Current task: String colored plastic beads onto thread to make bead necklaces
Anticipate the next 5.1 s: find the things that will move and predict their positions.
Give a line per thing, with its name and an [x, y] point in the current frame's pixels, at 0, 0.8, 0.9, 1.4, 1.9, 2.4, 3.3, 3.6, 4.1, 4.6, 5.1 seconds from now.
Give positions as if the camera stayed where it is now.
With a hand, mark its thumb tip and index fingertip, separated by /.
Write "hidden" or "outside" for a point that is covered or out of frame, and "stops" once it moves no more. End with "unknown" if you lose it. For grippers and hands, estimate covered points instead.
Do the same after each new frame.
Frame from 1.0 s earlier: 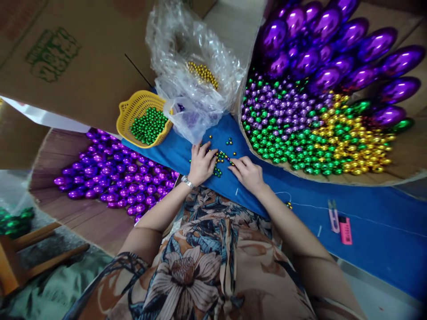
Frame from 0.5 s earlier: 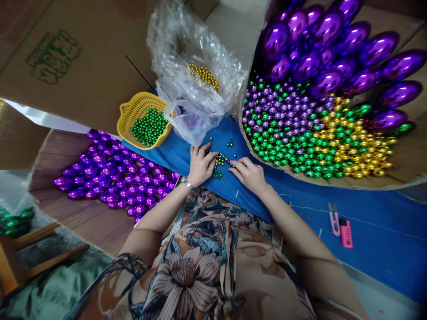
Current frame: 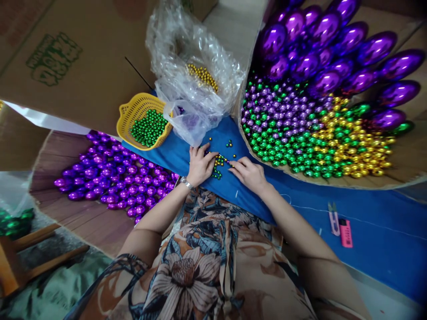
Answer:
long beading needle: [225, 160] [224, 159] [225, 160] [228, 168] [226, 168] [227, 174] [225, 174] stops
thread strung with multicolored beads: [290, 206] [290, 206] [290, 206] [245, 182] [270, 194] [298, 208] [294, 203] stops
left hand: [215, 158]/[218, 153] [217, 155]/[219, 152] [218, 154]/[219, 150] [225, 160]/[219, 154] [222, 160]/[217, 156] [220, 162]/[217, 159] [215, 173]/[219, 168] [215, 173]/[220, 169] [214, 175]/[219, 169] [212, 178]/[215, 173] [213, 179]/[217, 173]
right hand: [230, 169]/[229, 163] [225, 168]/[226, 159] [226, 170]/[227, 161] [245, 159]/[232, 162] [236, 176]/[235, 177] [247, 185]/[247, 176] [232, 183]/[226, 176] [232, 183]/[227, 175] [230, 181]/[225, 174] [232, 184]/[226, 177] [229, 184]/[224, 178]

